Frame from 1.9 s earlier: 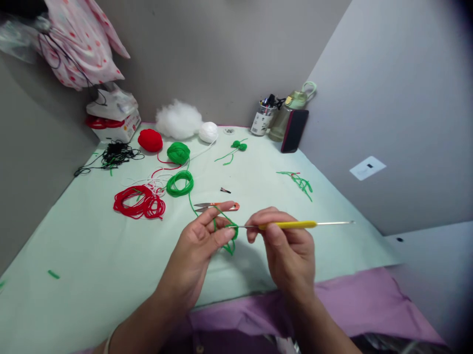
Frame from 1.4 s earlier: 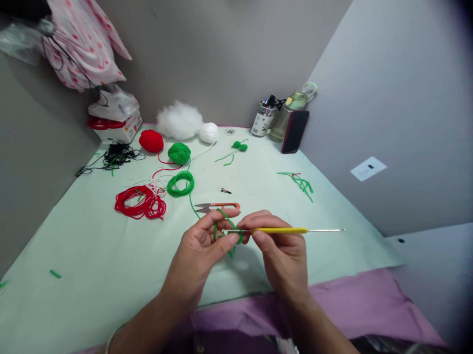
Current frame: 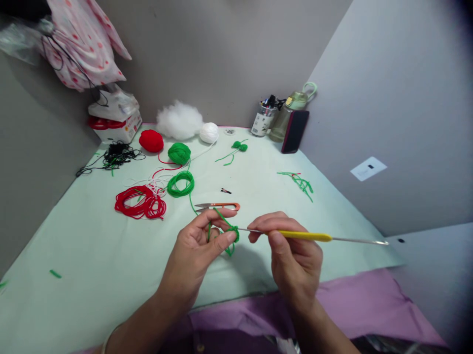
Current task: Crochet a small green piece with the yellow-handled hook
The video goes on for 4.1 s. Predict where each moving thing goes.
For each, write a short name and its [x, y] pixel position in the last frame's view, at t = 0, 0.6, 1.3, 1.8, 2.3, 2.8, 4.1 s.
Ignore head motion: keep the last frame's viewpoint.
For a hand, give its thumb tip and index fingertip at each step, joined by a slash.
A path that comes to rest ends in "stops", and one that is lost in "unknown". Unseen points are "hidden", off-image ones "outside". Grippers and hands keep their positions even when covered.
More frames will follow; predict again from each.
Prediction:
yellow-handled crochet hook: [302, 235] [304, 242] [303, 237] [299, 235] [299, 236] [289, 268] [296, 225]
left hand: [239, 227]/[235, 213] [240, 225]/[234, 210] [238, 228]/[233, 214] [239, 229]/[235, 213] [241, 230]/[236, 215] [248, 232]/[223, 195] [246, 230]/[240, 208]
right hand: [271, 230]/[257, 230] [270, 233]/[257, 233] [271, 231]/[260, 232] [271, 230]/[260, 231] [268, 230]/[258, 232] [250, 242]/[237, 237] [274, 222]/[262, 226]

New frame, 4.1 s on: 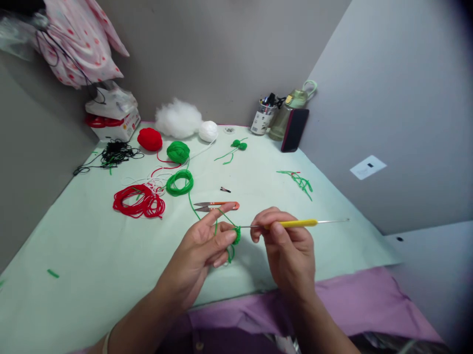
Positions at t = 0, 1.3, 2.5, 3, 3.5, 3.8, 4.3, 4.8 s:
yellow-handled crochet hook: [295, 223] [299, 242] [292, 222] [286, 227] [283, 211] [284, 226] [287, 217] [259, 279]
right hand: [273, 220]/[261, 224] [267, 238]/[253, 234] [268, 220]/[256, 223] [259, 224]/[248, 224] [271, 211]/[260, 222] [261, 225]/[248, 227] [272, 217]/[257, 225] [241, 245]/[234, 236]

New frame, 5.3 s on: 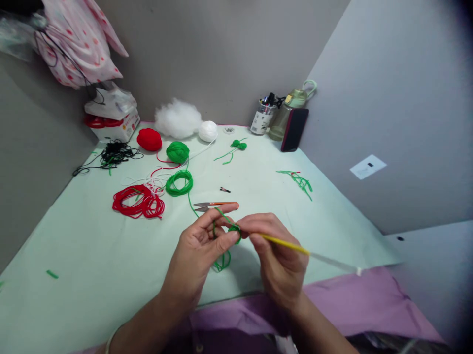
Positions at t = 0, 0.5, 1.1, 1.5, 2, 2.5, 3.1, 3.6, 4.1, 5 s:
yellow-handled crochet hook: [282, 243] [280, 232] [287, 219] [298, 244] [298, 231] [293, 223] [282, 228] [291, 224] [292, 250] [283, 223]
left hand: [244, 228]/[237, 207] [244, 232]/[239, 212] [235, 230]/[233, 210] [234, 233]/[234, 213] [236, 223]/[237, 207] [231, 224]/[231, 208] [242, 231]/[236, 208] [236, 228]/[233, 207] [238, 225]/[239, 209] [242, 231]/[239, 215]
right hand: [248, 235]/[237, 230] [256, 226]/[245, 229] [269, 220]/[255, 223] [262, 238]/[250, 231] [269, 226]/[256, 223] [271, 221]/[258, 224] [260, 226]/[245, 229] [270, 223]/[254, 226] [259, 238]/[244, 231] [264, 222]/[251, 225]

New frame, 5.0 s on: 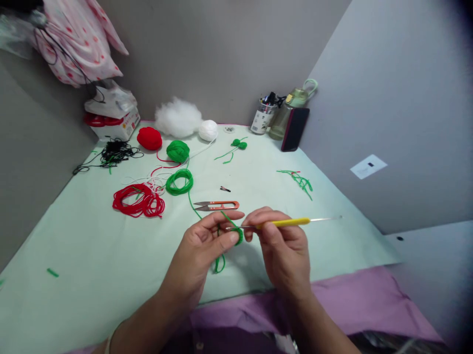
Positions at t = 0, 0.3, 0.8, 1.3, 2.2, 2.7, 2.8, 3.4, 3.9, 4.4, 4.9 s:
yellow-handled crochet hook: [285, 222] [284, 221] [298, 233] [299, 227] [283, 233] [285, 215] [282, 222] [291, 221] [264, 285] [287, 231] [291, 231]
left hand: [243, 230]/[240, 214] [240, 230]/[236, 208] [237, 229]/[235, 211] [236, 221]/[236, 205] [245, 230]/[243, 213] [240, 229]/[242, 211] [244, 231]/[242, 211] [236, 230]/[235, 211] [242, 231]/[237, 206] [240, 227]/[236, 206] [240, 228]/[231, 202]
right hand: [265, 220]/[252, 224] [263, 218]/[251, 221] [269, 229]/[253, 229] [272, 224]/[254, 223] [255, 229]/[242, 229] [273, 215]/[259, 223] [265, 222]/[253, 227] [271, 221]/[256, 226] [239, 248]/[229, 242] [259, 227]/[246, 225] [262, 226]/[251, 225]

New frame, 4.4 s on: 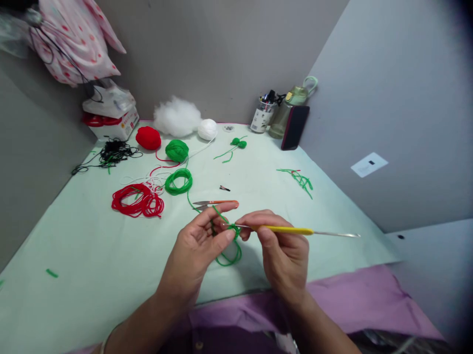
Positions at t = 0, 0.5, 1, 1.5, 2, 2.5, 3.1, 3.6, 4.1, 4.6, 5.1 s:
yellow-handled crochet hook: [285, 230] [289, 230] [259, 276] [283, 224] [288, 222] [285, 232] [293, 226] [300, 235] [275, 277] [283, 254] [281, 234]
left hand: [239, 226]/[235, 206] [238, 227]/[229, 202] [244, 225]/[240, 205] [240, 228]/[237, 208] [240, 231]/[239, 206] [245, 236]/[238, 209] [235, 230]/[235, 209] [233, 229]/[234, 211] [239, 226]/[239, 206] [245, 225]/[237, 204] [243, 229]/[241, 213]
right hand: [257, 226]/[244, 225] [261, 226]/[249, 224] [236, 243]/[229, 235] [261, 223]/[250, 227] [269, 220]/[257, 224] [257, 229]/[246, 229] [271, 225]/[256, 226] [270, 231]/[254, 228] [247, 244]/[233, 236] [243, 237]/[237, 228] [255, 228]/[244, 227]

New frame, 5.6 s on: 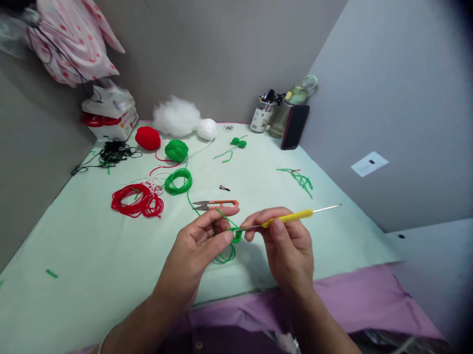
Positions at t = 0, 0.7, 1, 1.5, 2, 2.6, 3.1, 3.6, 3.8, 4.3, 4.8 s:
yellow-handled crochet hook: [289, 217] [291, 278] [304, 235] [261, 274] [293, 223] [284, 219] [302, 237] [289, 264] [294, 233] [298, 232] [281, 225]
small green crochet piece: [236, 236] [237, 231] [233, 230] [236, 229] [227, 232] [238, 233] [236, 234] [237, 235] [235, 233] [226, 225] [236, 233]
left hand: [237, 229]/[237, 211] [240, 227]/[235, 203] [234, 222]/[235, 206] [244, 224]/[239, 203] [234, 224]/[236, 211] [239, 231]/[236, 207] [237, 229]/[235, 211] [240, 225]/[239, 205] [238, 227]/[235, 204] [233, 219]/[235, 209] [241, 231]/[237, 211]
right hand: [272, 218]/[256, 223] [246, 248]/[239, 237] [274, 230]/[259, 226] [239, 241]/[232, 228] [273, 219]/[262, 222] [267, 218]/[254, 221] [269, 234]/[255, 231] [249, 243]/[239, 233] [266, 229]/[251, 228] [265, 226]/[254, 223] [257, 223]/[246, 224]

